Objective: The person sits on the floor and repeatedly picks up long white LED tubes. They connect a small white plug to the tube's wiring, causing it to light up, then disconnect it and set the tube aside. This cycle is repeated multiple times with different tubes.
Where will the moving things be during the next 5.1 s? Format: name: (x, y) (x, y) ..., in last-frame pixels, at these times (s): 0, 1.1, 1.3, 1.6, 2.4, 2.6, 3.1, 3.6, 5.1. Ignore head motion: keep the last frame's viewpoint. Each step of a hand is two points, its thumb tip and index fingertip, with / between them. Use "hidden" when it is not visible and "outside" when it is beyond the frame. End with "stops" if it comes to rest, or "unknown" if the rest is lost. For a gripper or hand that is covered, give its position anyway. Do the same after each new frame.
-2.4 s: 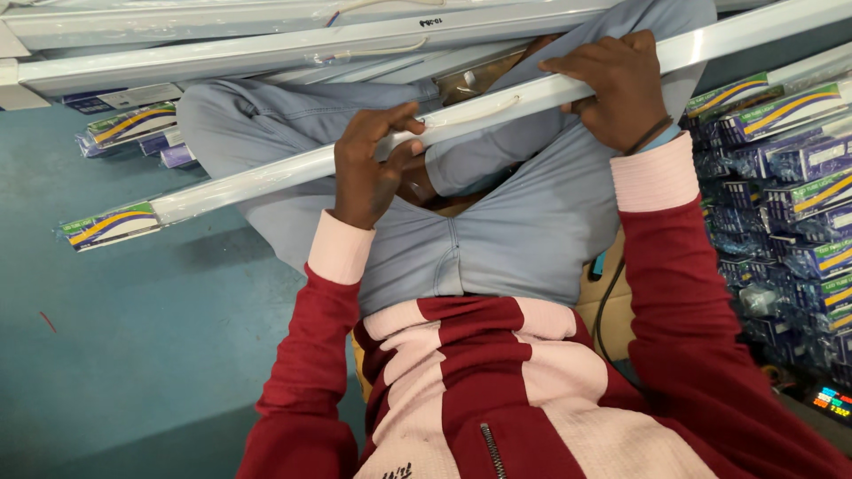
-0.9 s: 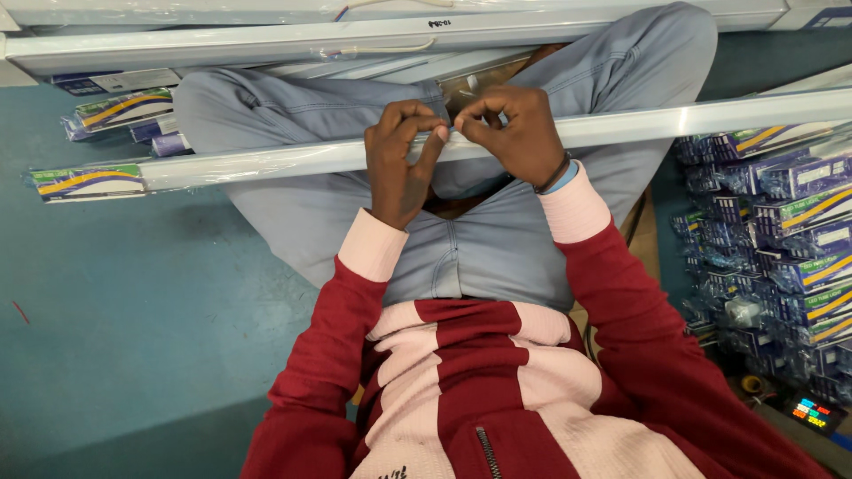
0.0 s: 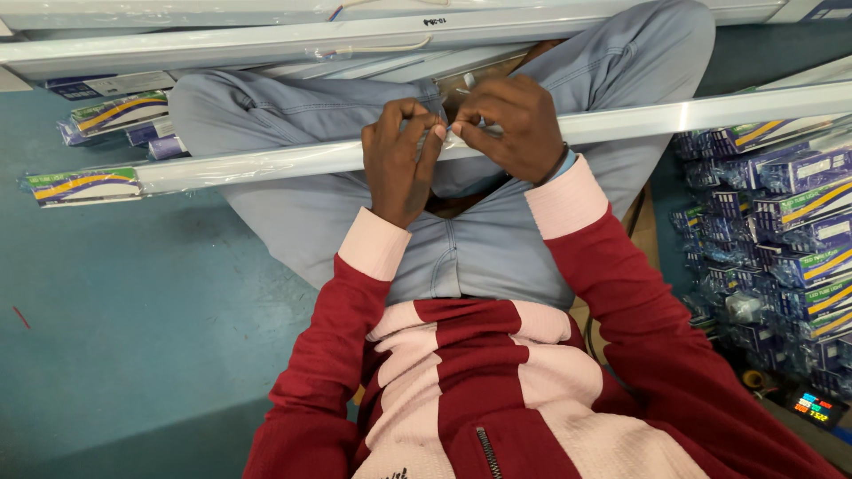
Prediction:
long white LED tube in plastic sleeve: (527, 130) (533, 133) (538, 134) (543, 137) (527, 136) stops
small white plug on black cable: hidden hidden hidden hidden (706, 144) (488, 108) (462, 108) stops
right hand: (455, 125)/(467, 120) (460, 111)/(469, 109) (459, 127)/(471, 121) (629, 162)/(632, 167) (688, 194)/(695, 187) (560, 119)/(561, 107) (540, 103)/(528, 94) stops

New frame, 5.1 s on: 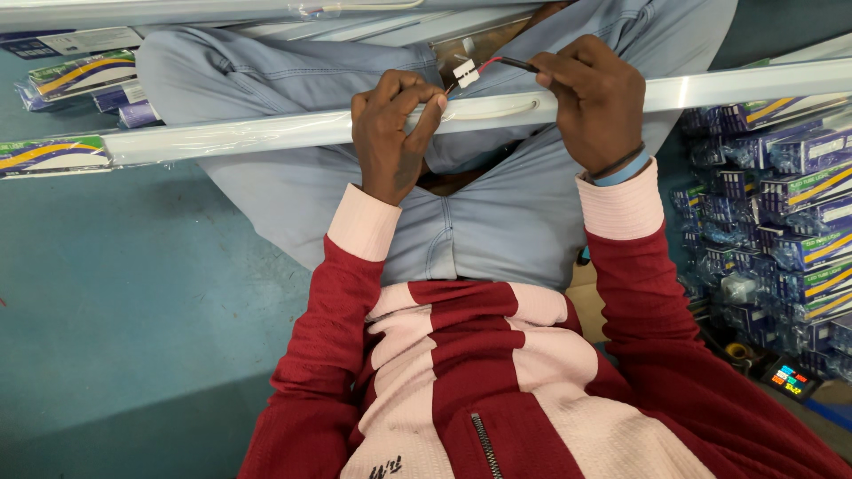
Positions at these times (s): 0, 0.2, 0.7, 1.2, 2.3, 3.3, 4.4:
long white LED tube in plastic sleeve: (535, 108) (536, 107) (536, 108) (537, 109) (582, 124) (617, 108) (613, 108)
small white plug on black cable: (466, 75) (468, 79) (469, 81) (469, 85) (545, 57) (576, 75) (558, 89)
left hand: (442, 99)/(441, 97) (442, 99)/(441, 97) (444, 99)/(443, 98) (446, 102)/(445, 100) (493, 114)/(488, 111) (533, 104)/(530, 98) (531, 103)/(527, 99)
right hand: (548, 73)/(536, 65) (553, 73)/(538, 67) (553, 73)/(537, 66) (554, 78)/(539, 73) (602, 96)/(604, 84) (642, 98)/(636, 104) (623, 86)/(619, 93)

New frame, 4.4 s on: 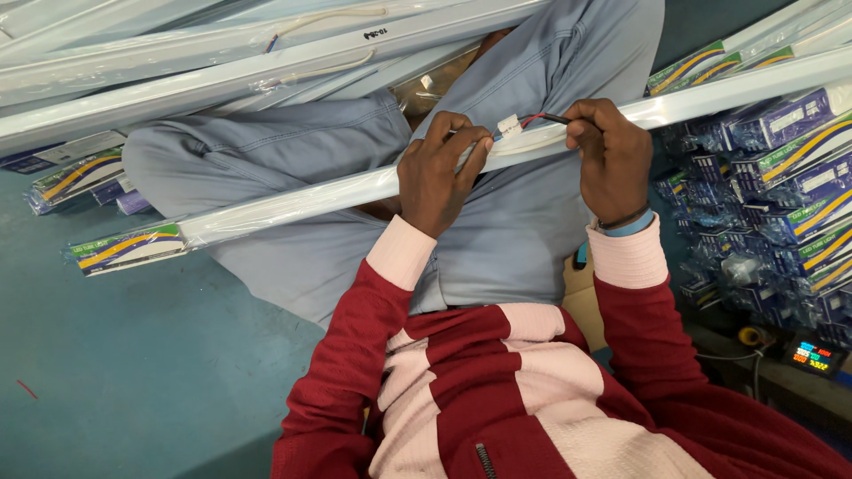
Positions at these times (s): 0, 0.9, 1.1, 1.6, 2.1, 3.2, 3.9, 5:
long white LED tube in plastic sleeve: (566, 133) (543, 181) (543, 170) (539, 174) (563, 160) (802, 121) outside outside
small white plug on black cable: (510, 126) (495, 164) (512, 158) (528, 162) (597, 140) (724, 228) stops
left hand: (489, 142)/(485, 138) (459, 180)/(461, 167) (464, 177)/(467, 177) (475, 171)/(475, 172) (489, 170)/(483, 169) (463, 260)/(464, 180) (459, 250)/(447, 200) (385, 233)/(378, 220)
right hand: (570, 113)/(569, 117) (559, 148)/(549, 135) (554, 156)/(556, 143) (562, 156)/(564, 143) (649, 177)/(638, 170) outside/(849, 92) outside outside

